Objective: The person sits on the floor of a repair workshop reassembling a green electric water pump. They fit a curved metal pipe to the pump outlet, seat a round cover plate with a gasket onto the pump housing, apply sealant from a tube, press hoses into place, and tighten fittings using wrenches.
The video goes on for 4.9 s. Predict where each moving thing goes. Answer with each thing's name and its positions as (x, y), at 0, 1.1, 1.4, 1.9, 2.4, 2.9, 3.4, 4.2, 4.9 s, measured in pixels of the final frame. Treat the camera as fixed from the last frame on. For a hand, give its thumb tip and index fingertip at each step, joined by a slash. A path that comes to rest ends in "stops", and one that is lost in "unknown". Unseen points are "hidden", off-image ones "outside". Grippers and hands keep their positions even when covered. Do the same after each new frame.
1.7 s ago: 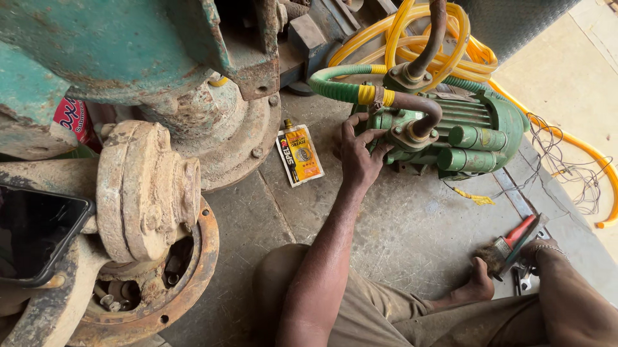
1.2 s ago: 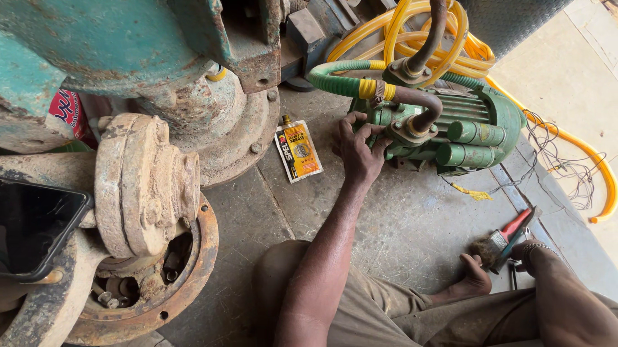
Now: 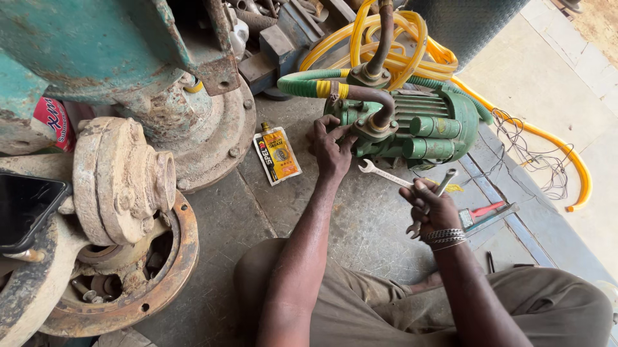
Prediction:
double open-ended spanner: (391, 177) (323, 154) (327, 157) (322, 161) (338, 157) (335, 161) (318, 143) (329, 127) (328, 130)
combination spanner (ring and open end): (432, 202) (375, 207) (375, 207) (374, 208) (371, 205) (366, 180) (374, 182) (371, 193) (390, 160)
left hand: (360, 135)/(353, 124) (331, 141)/(333, 136) (331, 143)/(331, 137) (297, 127)/(340, 128) (349, 154)/(345, 152) (316, 144)/(301, 132) (326, 133)/(332, 136) (337, 122)/(346, 124) (335, 125)/(347, 127)
right hand: (420, 183)/(418, 182) (364, 204)/(359, 204) (360, 204)/(357, 206) (362, 208)/(359, 209) (358, 201)/(354, 203) (366, 155)/(361, 163) (372, 161)/(364, 161) (369, 179)/(355, 186) (380, 135)/(375, 149)

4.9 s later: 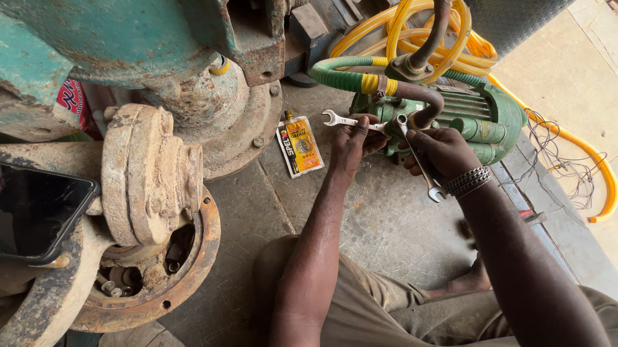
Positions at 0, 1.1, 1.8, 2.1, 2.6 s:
combination spanner (ring and open end): (420, 159) (365, 146) (419, 174) (382, 176) (369, 156)
right hand: (412, 132)/(403, 146) (382, 127)/(366, 130) (426, 196)/(418, 181) (376, 189)/(372, 182) (366, 157)/(354, 159)

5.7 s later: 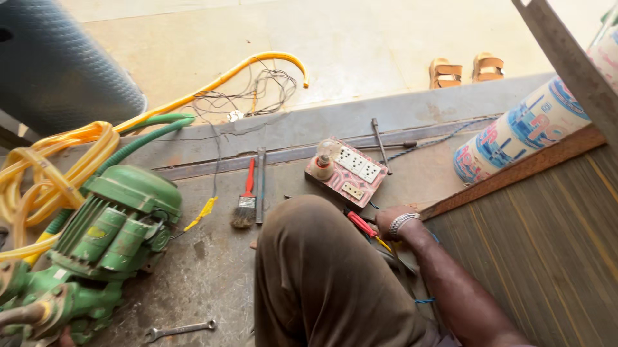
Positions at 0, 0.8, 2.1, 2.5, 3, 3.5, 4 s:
double open-ended spanner: hidden outside (171, 282) (168, 294) (173, 285) (176, 303) (169, 294)
long double ring spanner: hidden (111, 327) outside (127, 332) (134, 324) (154, 322) (149, 316)
right hand: (382, 237)/(383, 228) (114, 326)/(101, 310) (185, 303)/(182, 300) (176, 319)/(173, 315) (182, 316)/(183, 308) (187, 333)/(189, 321) (180, 325)/(183, 317)

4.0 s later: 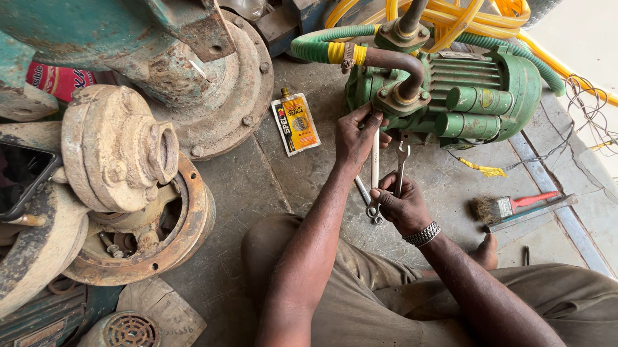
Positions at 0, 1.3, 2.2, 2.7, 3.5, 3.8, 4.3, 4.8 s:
double open-ended spanner: (401, 173) (367, 126) (385, 134) (382, 134) (351, 86) (355, 140) (394, 132) (364, 128)
long double ring spanner: (375, 162) (378, 191) (380, 180) (378, 188) (375, 203) (374, 209) (379, 167) (375, 204)
left hand: (378, 113)/(382, 105) (373, 122)/(388, 107) (384, 134)/(388, 105) (378, 121)/(382, 98) (375, 121)/(382, 102) (381, 123)/(382, 103) stops
right hand: (375, 194)/(381, 192) (375, 122)/(365, 118) (368, 142)/(358, 136) (378, 151)/(375, 134) (332, 78)/(321, 74) (349, 147)/(341, 144) (397, 132)/(380, 137) (371, 123)/(356, 128)

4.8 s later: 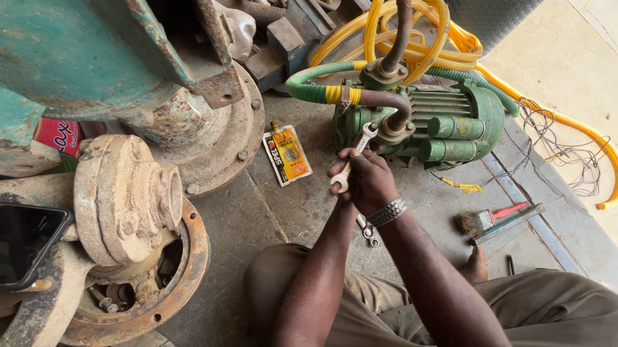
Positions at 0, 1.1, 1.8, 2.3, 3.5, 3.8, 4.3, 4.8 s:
double open-ended spanner: (354, 157) (340, 167) (354, 155) (339, 137) (364, 155) (364, 156) (326, 176) (493, 171)
long double ring spanner: (368, 227) hidden (372, 228) (373, 192) hidden hidden (380, 191) (373, 215)
left hand: (366, 148)/(367, 129) (358, 153)/(367, 134) (348, 153)/(369, 140) (371, 148)/(370, 133) (361, 150)/(373, 137) (370, 155)/(375, 141) (371, 151)/(370, 137) (369, 178)/(369, 162)
right hand: (360, 152)/(347, 157) (341, 163)/(326, 168) (354, 147)/(340, 147) (333, 119)/(320, 118) (361, 143)/(347, 149) (369, 139)/(350, 145) (318, 168)/(309, 186) (475, 165)/(462, 182)

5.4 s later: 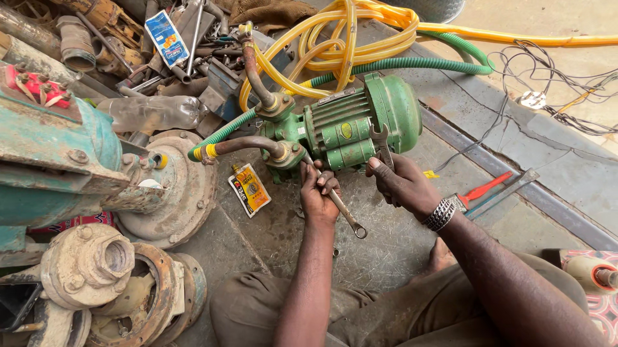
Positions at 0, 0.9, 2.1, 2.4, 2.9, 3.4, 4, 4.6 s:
double open-ended spanner: (388, 162) (336, 128) (337, 121) (341, 122) (349, 128) (335, 164) (347, 132) (355, 148)
long double ring spanner: (334, 197) (366, 192) stops
left hand: (306, 167)/(306, 158) (336, 162)/(338, 159) (335, 158)/(338, 152) (336, 158)/(339, 152) (339, 157)/(342, 151) (342, 156)/(345, 148) (340, 157)/(344, 155) (336, 157)/(339, 152)
right hand: (374, 164)/(372, 176) (333, 129)/(342, 120) (338, 126)/(339, 114) (341, 127)/(350, 114) (343, 134)/(343, 116) (337, 178)/(325, 157) (352, 134)/(338, 127) (353, 154)/(344, 142)

